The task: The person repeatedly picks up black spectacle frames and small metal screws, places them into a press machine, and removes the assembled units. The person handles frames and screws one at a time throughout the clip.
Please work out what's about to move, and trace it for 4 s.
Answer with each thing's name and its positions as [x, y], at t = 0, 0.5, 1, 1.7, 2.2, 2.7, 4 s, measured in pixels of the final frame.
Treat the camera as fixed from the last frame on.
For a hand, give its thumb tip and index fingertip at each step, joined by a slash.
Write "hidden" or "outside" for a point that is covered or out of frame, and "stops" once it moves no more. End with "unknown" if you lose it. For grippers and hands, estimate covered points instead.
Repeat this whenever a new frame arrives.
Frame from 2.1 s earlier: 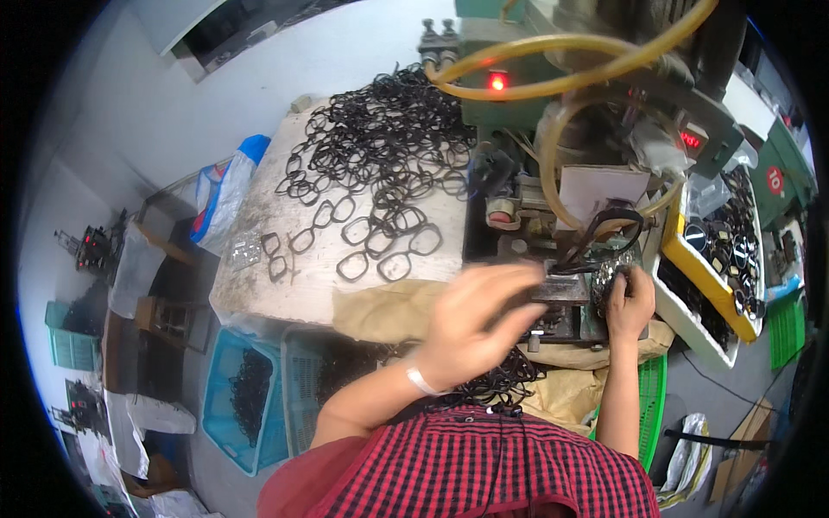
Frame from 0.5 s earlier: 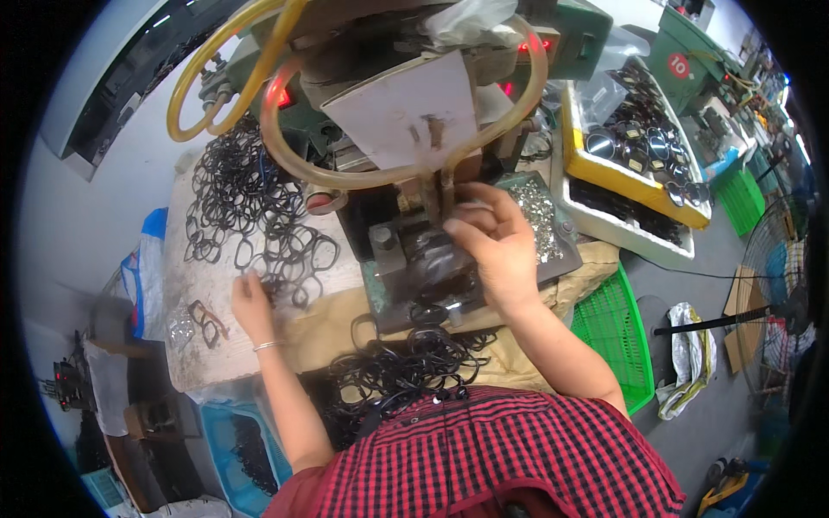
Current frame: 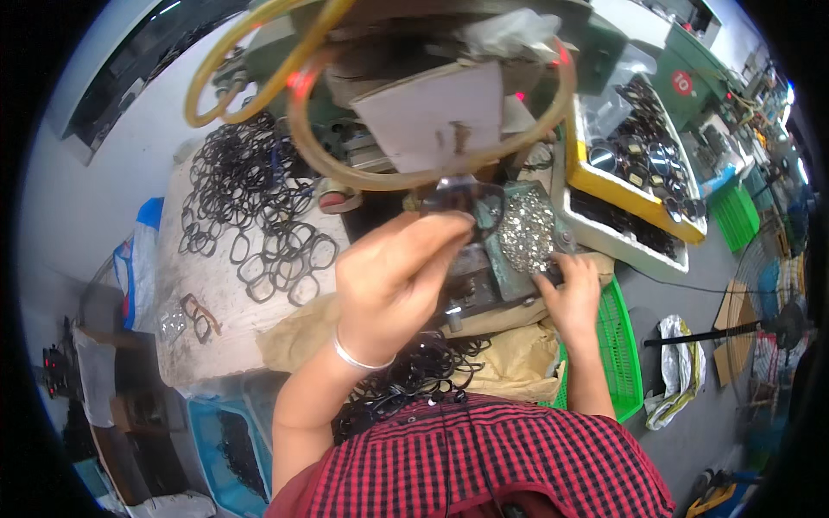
black spectacle frame: [459, 211] [457, 195] [392, 204] [392, 204] [447, 203] hidden hidden
black spectacle frame: hidden hidden hidden [270, 272] [288, 254] [307, 194] [493, 197]
left hand: [452, 238]/[453, 222] [453, 228]/[461, 216] [269, 272]/[278, 258] [255, 250]/[257, 250] [289, 249]/[283, 244] [300, 213]/[281, 200] [230, 274]/[228, 269]
right hand: [541, 272]/[553, 256] [500, 247]/[502, 234] [510, 222]/[512, 214] [554, 261]/[555, 253] [467, 230]/[467, 193] [450, 235]/[452, 189] [533, 232]/[538, 225]

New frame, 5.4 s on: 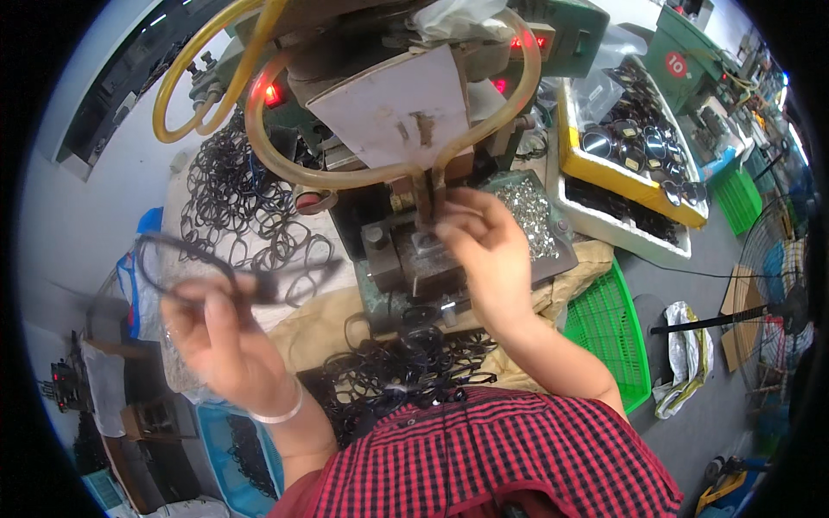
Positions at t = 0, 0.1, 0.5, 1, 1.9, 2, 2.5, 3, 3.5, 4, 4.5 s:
black spectacle frame: [246, 280] [316, 270] [444, 191] [449, 195] [449, 195] [449, 195] [449, 195] hidden hidden hidden hidden
black spectacle frame: [311, 269] [311, 269] [311, 269] [311, 269] [300, 268] [309, 261] [248, 266] [446, 189] [462, 194] stops
black spectacle frame: hidden hidden hidden hidden hidden hidden hidden hidden [229, 275] [259, 258] [249, 274]
left hand: [231, 287]/[216, 274] [317, 291]/[295, 275] [436, 229]/[423, 219] [272, 290]/[264, 274] [297, 255]/[279, 227] [305, 250]/[294, 230] [234, 289]/[210, 268] [436, 228]/[421, 218] [326, 296]/[308, 278] [273, 240]/[269, 254] [246, 251]/[256, 246]
right hand: [444, 233]/[453, 192] [458, 246]/[461, 203] [521, 228]/[525, 216] [511, 222]/[515, 213] [523, 241]/[520, 229] [486, 227]/[482, 214] [443, 232]/[451, 192] [521, 230]/[525, 220] [542, 225]/[546, 219] [527, 220]/[528, 210] [499, 226]/[496, 207]

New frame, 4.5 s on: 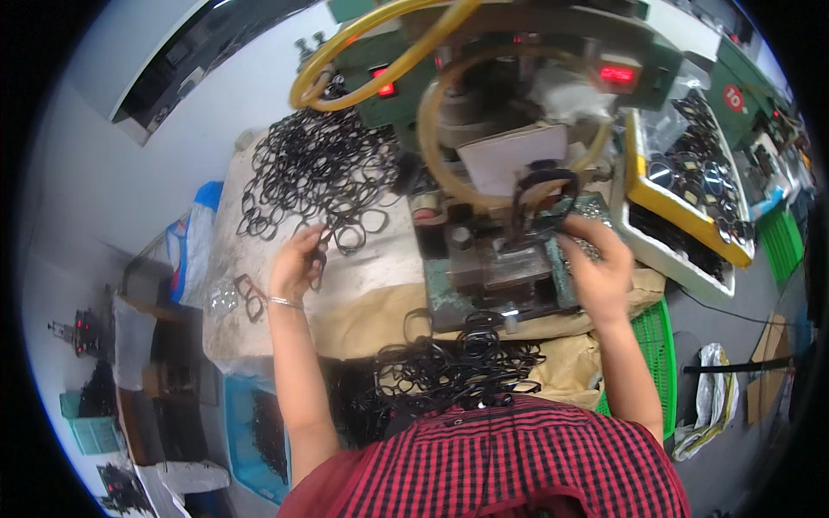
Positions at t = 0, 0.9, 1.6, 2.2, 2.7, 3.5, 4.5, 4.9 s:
black spectacle frame: [315, 256] [329, 242] [528, 198] [540, 207] [540, 207] [540, 207] hidden hidden
black spectacle frame: hidden [403, 274] [403, 274] [403, 274] [394, 287] [347, 241] [540, 209] [540, 209]
left hand: [315, 233]/[324, 230] [314, 238]/[312, 232] [527, 235]/[514, 223] [377, 252]/[375, 246] [399, 284]/[393, 281] [334, 257]/[322, 239] [409, 263]/[398, 246] [380, 176]/[378, 168]
right hand: [570, 243]/[569, 224] [608, 291]/[620, 268] [567, 248]/[570, 237] [577, 233]/[578, 225] [620, 275]/[620, 265] [519, 245]/[533, 203] [602, 238]/[601, 229] [579, 235]/[580, 222]

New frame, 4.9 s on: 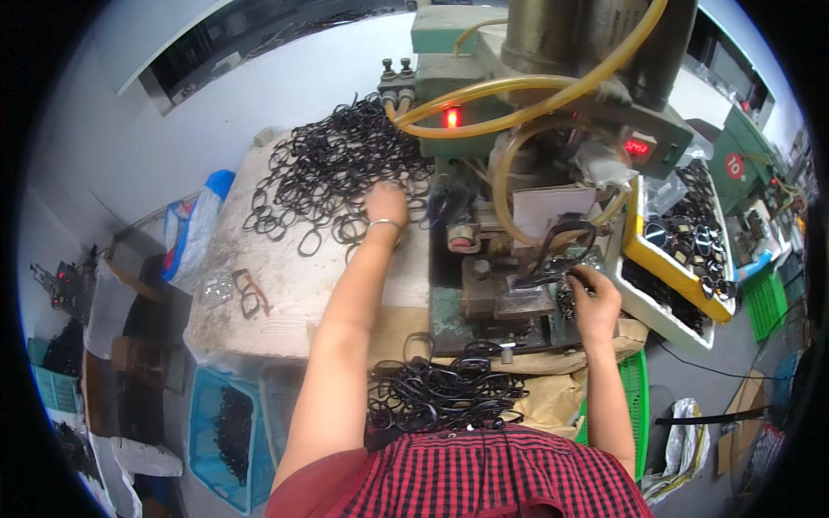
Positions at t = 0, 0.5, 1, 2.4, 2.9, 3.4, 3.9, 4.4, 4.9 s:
black spectacle frame: [557, 253] [557, 253] [501, 340] hidden hidden hidden hidden hidden hidden
black spectacle frame: [386, 207] [322, 240] [329, 242] [540, 251] [562, 257] [562, 257] [536, 252] [486, 330] hidden
black spectacle frame: hidden hidden hidden [380, 274] [380, 274] [379, 269] [379, 265] [384, 260] [545, 246]
left hand: [399, 201]/[398, 193] [331, 225]/[327, 230] [329, 234]/[329, 240] [528, 287]/[521, 262] [448, 302]/[445, 291] [386, 257]/[377, 255] [379, 255]/[374, 252] [369, 272]/[355, 250] [534, 279]/[527, 266]
right hand: [577, 284]/[579, 273] [573, 294]/[574, 280] [535, 279]/[548, 248] [594, 290]/[598, 289] [592, 288]/[595, 279] [596, 299]/[597, 290] [556, 283]/[558, 267] [534, 278]/[546, 250] [576, 295]/[584, 287]

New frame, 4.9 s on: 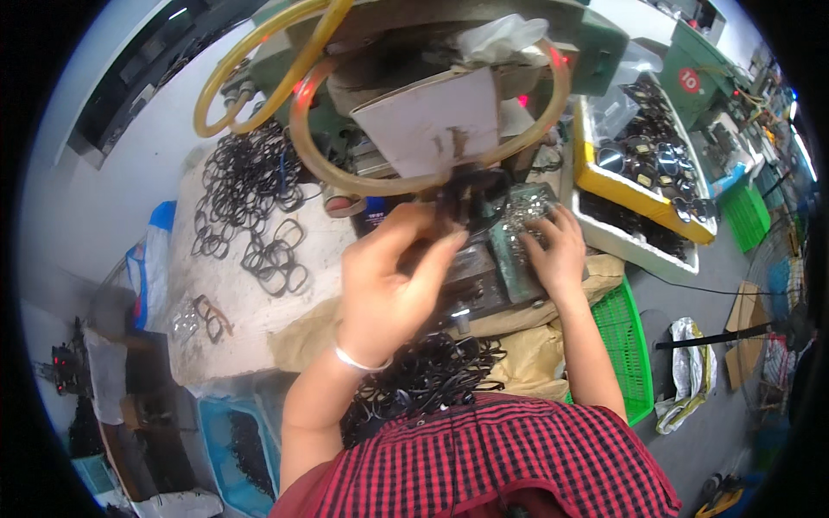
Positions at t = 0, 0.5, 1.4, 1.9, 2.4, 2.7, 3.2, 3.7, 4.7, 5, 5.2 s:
black spectacle frame: [469, 197] [492, 202] [492, 202] [473, 204] hidden hidden hidden hidden hidden hidden hidden
black spectacle frame: hidden hidden hidden hidden hidden [300, 243] [265, 273] [306, 237] [470, 199] [484, 206] [484, 206]
left hand: [452, 242]/[439, 229] [376, 276]/[361, 255] [251, 221]/[246, 217] [267, 222]/[261, 206] [266, 210]/[252, 201] [256, 220]/[238, 223] [229, 260]/[204, 260] [255, 280]/[244, 285] [459, 236]/[444, 226] [384, 267]/[372, 253] [271, 225]/[268, 218]
right hand: [529, 239]/[536, 228] [547, 234]/[552, 225] [567, 250]/[567, 241] [486, 230]/[487, 203] [461, 243]/[472, 204] [388, 335]/[379, 283] [268, 283]/[289, 291] [315, 255]/[316, 261] [523, 232]/[526, 224] [520, 225]/[522, 217] [555, 239]/[555, 231]

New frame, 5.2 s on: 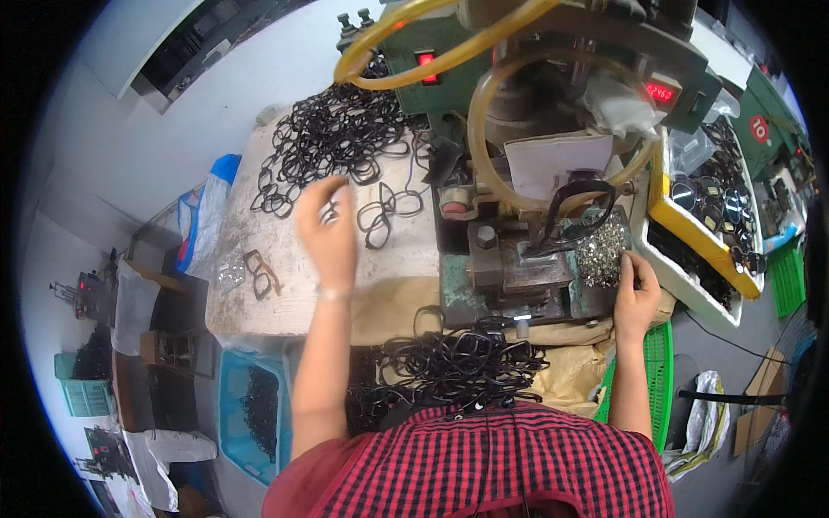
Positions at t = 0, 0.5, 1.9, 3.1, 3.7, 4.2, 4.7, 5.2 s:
black spectacle frame: [381, 216] [351, 207] [355, 235] [546, 211] [546, 211] [536, 210] [478, 302] hidden
black spectacle frame: hidden hidden hidden [359, 225] [328, 247] [373, 222] [360, 211] [531, 227]
left hand: [352, 192]/[350, 185] [338, 178]/[334, 184] [349, 240]/[343, 236] [410, 270]/[414, 248] [329, 233]/[322, 242] [379, 214]/[377, 209] [336, 197]/[332, 193] [525, 253]/[513, 241]
right hand: [621, 262]/[622, 254] [624, 277]/[625, 267] [614, 293]/[626, 272] [609, 254]/[612, 247] [634, 281]/[637, 273] [568, 245]/[571, 224] [543, 240]/[557, 203] [598, 259]/[604, 251]

